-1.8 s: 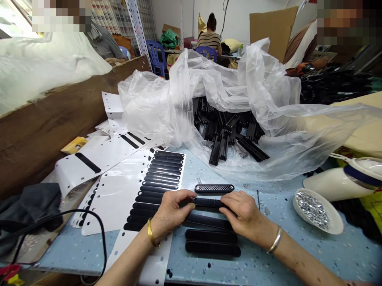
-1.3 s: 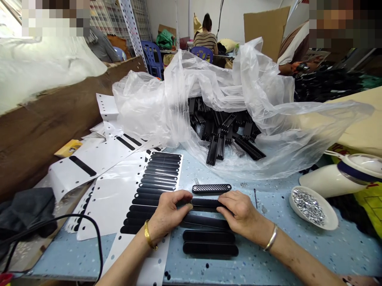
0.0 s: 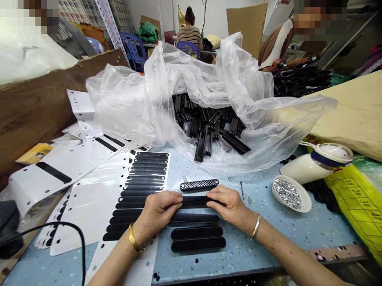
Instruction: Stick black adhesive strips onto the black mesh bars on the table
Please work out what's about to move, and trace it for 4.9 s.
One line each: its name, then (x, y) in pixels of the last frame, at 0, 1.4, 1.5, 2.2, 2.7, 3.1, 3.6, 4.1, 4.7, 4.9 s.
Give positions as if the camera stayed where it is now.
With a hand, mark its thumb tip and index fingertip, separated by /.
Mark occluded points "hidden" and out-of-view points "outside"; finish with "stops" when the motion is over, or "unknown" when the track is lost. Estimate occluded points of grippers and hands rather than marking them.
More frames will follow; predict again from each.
black adhesive strip: hidden hidden hidden outside (173, 235) (194, 268) (193, 243) (196, 229) (213, 196) (210, 203)
white backing sheet of black strips: (136, 207) (129, 232) (127, 240) (130, 267) (139, 248) (148, 202) stops
left hand: (180, 203)/(185, 202) outside outside outside outside (126, 277)/(124, 263) (176, 241)/(174, 252) (178, 219)/(178, 229) (183, 198)/(184, 200) (181, 202)/(179, 211)
right hand: (209, 202)/(204, 198) outside/(106, 274) outside outside (168, 253)/(168, 231) (182, 276)/(178, 262) (216, 257)/(208, 247) (221, 241)/(211, 234) (217, 200)/(212, 198) (215, 208)/(210, 206)

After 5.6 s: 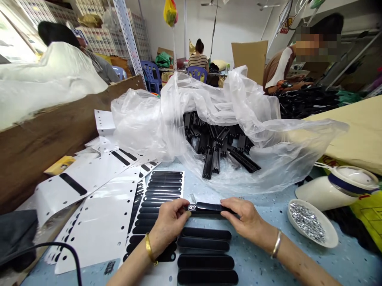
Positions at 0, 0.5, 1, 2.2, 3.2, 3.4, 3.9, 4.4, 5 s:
black mesh bar: (206, 210) (205, 211) (203, 211) (202, 212) (203, 212) (202, 212) (203, 211) (208, 210) (209, 220)
black adhesive strip: (214, 207) (205, 208) (203, 209) (201, 210) (203, 209) (202, 209) (203, 208) (209, 208) (209, 219)
left hand: (189, 211)/(192, 207) (189, 211)/(192, 207) (189, 211)/(192, 208) (189, 211)/(193, 209) (190, 211)/(195, 211) (190, 211)/(195, 211) (190, 211)/(194, 211) (190, 209)/(191, 203) (202, 212)/(196, 222)
right hand: (223, 211)/(219, 207) (219, 212)/(215, 209) (218, 212)/(214, 212) (215, 212)/(216, 215) (214, 213)/(212, 210) (215, 212)/(211, 208) (216, 213)/(212, 206) (234, 202)/(230, 203) (221, 213)/(219, 219)

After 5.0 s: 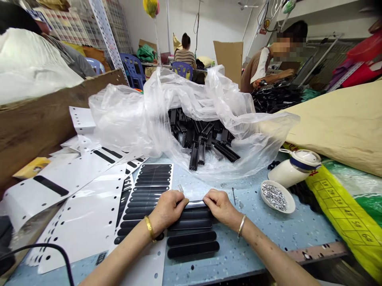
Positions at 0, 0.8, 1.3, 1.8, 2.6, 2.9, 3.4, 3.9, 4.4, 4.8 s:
black mesh bar: (195, 206) (193, 211) (195, 214) (195, 208) (203, 182) stops
black mesh bar: (192, 214) (192, 219) (195, 222) (195, 214) (192, 187) stops
black mesh bar: (190, 225) (193, 229) (196, 231) (196, 222) (196, 195) stops
black mesh bar: (192, 238) (193, 239) (194, 242) (194, 232) (196, 209) (197, 209) (198, 206) (195, 202) stops
black mesh bar: (193, 250) (193, 250) (195, 254) (193, 247) (198, 229) (197, 230) (200, 228) (199, 219) (198, 224) (198, 223)
black adhesive strip: (192, 214) (192, 219) (195, 222) (195, 214) hidden hidden hidden hidden hidden hidden
black adhesive strip: (195, 204) (193, 211) (195, 213) (195, 207) hidden hidden hidden hidden hidden hidden
left hand: (188, 199)/(183, 208) (173, 264)/(180, 210) (169, 257)/(180, 210) (168, 256)/(179, 202) (181, 221)/(176, 211) (178, 221)/(176, 216) (175, 235)/(188, 224) (181, 217)/(181, 228) (175, 211)/(177, 205) (178, 188)/(184, 181)
right hand: (205, 198)/(204, 204) (208, 259)/(209, 208) (218, 275)/(211, 214) (217, 259)/(211, 209) (213, 190)/(216, 211) (211, 209)/(215, 215) (211, 213)/(213, 205) (214, 202)/(224, 215) (219, 199)/(213, 191) (217, 190)/(212, 191)

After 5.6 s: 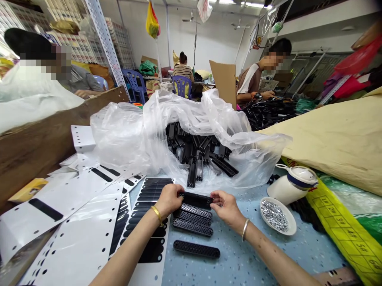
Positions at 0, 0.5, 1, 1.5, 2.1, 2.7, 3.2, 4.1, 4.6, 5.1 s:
black mesh bar: (196, 199) (195, 206) (194, 214) (197, 219) (198, 218) (196, 224) stops
black mesh bar: (195, 211) (195, 211) (195, 222) (197, 227) (198, 226) (196, 235) stops
black mesh bar: (192, 218) (192, 218) (196, 231) (198, 235) (199, 235) (196, 246) stops
black mesh bar: (193, 227) (193, 227) (196, 240) (198, 243) (199, 243) (200, 255) stops
black mesh bar: (196, 249) (196, 249) (196, 249) (198, 253) (198, 251) (210, 254) stops
white backing sheet of black strips: (149, 226) (149, 226) (149, 226) (149, 226) (149, 226) (143, 271) (145, 280) (125, 272) outside outside
left hand: (180, 197)/(185, 196) (181, 201)/(184, 201) (179, 210)/(183, 207) (180, 217)/(184, 212) (181, 218)/(184, 209) outside outside (9, 259)/(20, 247) outside outside
right hand: (211, 205)/(209, 197) (211, 202)/(207, 206) (211, 213)/(208, 211) (213, 214)/(209, 215) (219, 220)/(211, 213) outside outside outside outside unknown

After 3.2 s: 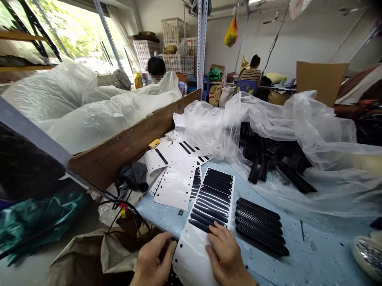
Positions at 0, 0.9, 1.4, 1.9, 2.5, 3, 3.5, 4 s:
black adhesive strip: (203, 227) (203, 227) (203, 227) (203, 227) (212, 247) (231, 229) (273, 249) (277, 269)
white backing sheet of black strips: (208, 222) (200, 207) (203, 215) (210, 245) (213, 236) (213, 220) (217, 213) (217, 213)
left hand: (174, 242)/(175, 236) (155, 167)/(157, 165) (178, 212)/(173, 221) (191, 259)/(191, 257) (202, 248)/(203, 251) (192, 239)/(189, 238) unknown
right hand: (214, 244)/(207, 237) (207, 235)/(203, 225) (211, 261)/(203, 256) unknown

